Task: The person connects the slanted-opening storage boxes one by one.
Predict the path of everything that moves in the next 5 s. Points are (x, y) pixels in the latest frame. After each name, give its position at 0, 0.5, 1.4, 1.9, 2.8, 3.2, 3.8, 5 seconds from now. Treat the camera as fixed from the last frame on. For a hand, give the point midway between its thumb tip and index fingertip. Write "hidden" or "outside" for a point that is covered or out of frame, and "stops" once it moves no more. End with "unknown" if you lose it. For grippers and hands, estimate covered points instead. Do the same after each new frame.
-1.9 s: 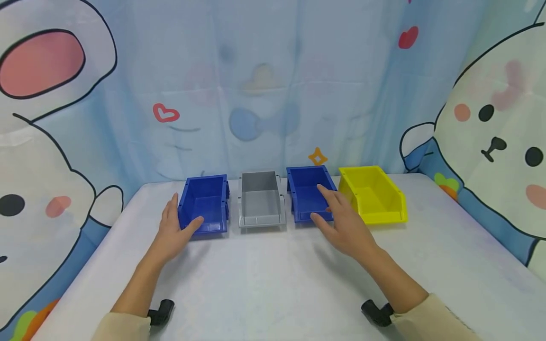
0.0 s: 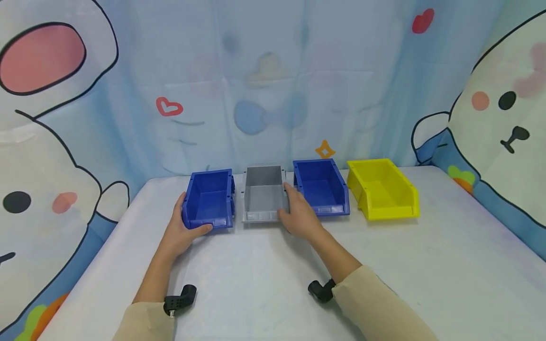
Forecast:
right hand: (297, 195) (295, 195) (304, 191) (299, 186) (298, 188) (299, 188) (295, 182) (265, 183)

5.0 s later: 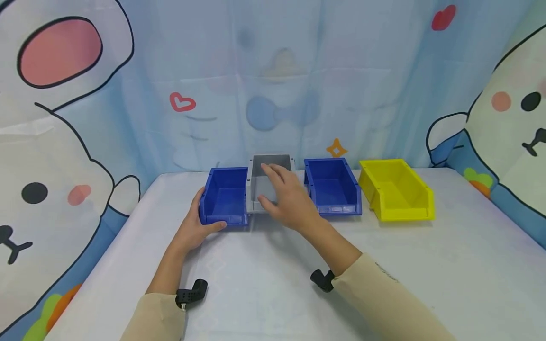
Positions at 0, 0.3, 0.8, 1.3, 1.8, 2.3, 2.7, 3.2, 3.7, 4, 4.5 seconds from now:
gray storage bin: (270, 183) (273, 183) (272, 183) (272, 186) (272, 188) (272, 191) (272, 192) stops
right hand: (277, 181) (266, 184) (261, 192) (260, 194) (261, 196) (262, 198) (263, 199) (264, 204) (264, 203) (268, 198) (290, 187)

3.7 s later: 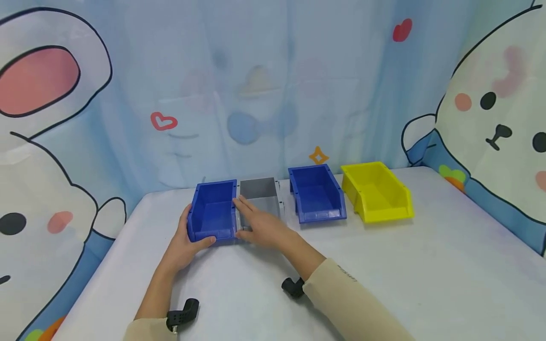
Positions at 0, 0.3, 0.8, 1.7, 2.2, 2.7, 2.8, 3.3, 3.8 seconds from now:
right hand: (251, 214) (254, 209) (275, 196) (330, 185) (345, 189) (351, 193) stops

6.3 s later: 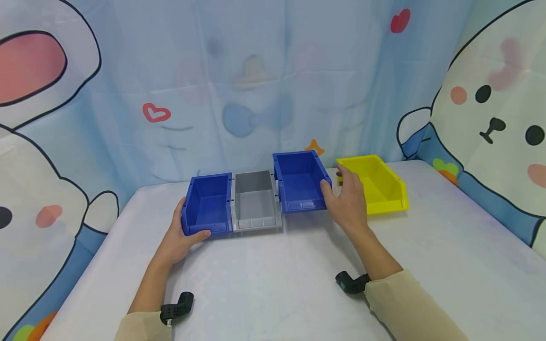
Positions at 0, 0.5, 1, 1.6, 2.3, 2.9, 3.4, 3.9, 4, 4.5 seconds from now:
blue storage bin: (302, 182) (302, 181) (302, 181) (302, 182) (301, 186) (301, 192) stops
right hand: (343, 173) (309, 179) (294, 187) (291, 190) (290, 195) (292, 201) (292, 203) (291, 201) (292, 197) (302, 189)

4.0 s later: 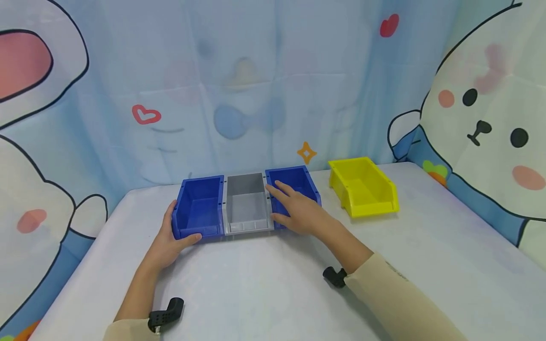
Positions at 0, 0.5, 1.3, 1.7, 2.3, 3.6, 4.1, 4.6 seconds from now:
yellow storage bin: (363, 187) (363, 187) (363, 187) (363, 187) (363, 187) (358, 187) (358, 182) (349, 177)
right hand: (284, 199) (294, 192) (330, 185) (347, 182) (383, 174) (397, 188) (398, 183) (388, 179)

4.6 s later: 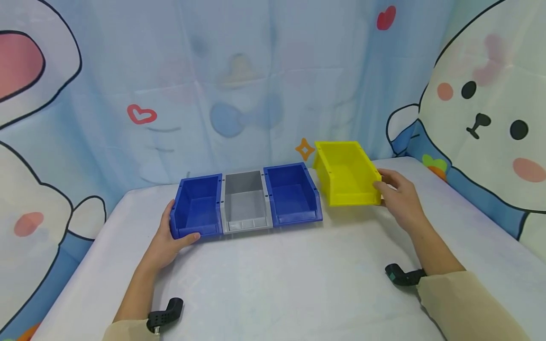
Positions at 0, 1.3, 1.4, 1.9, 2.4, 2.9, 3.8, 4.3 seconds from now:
yellow storage bin: (347, 173) (339, 175) (339, 175) (338, 175) (339, 175) (340, 175) (338, 183) (337, 186)
right hand: (387, 174) (374, 171) (375, 171) (370, 163) (340, 179) (333, 183) (332, 190) (331, 193)

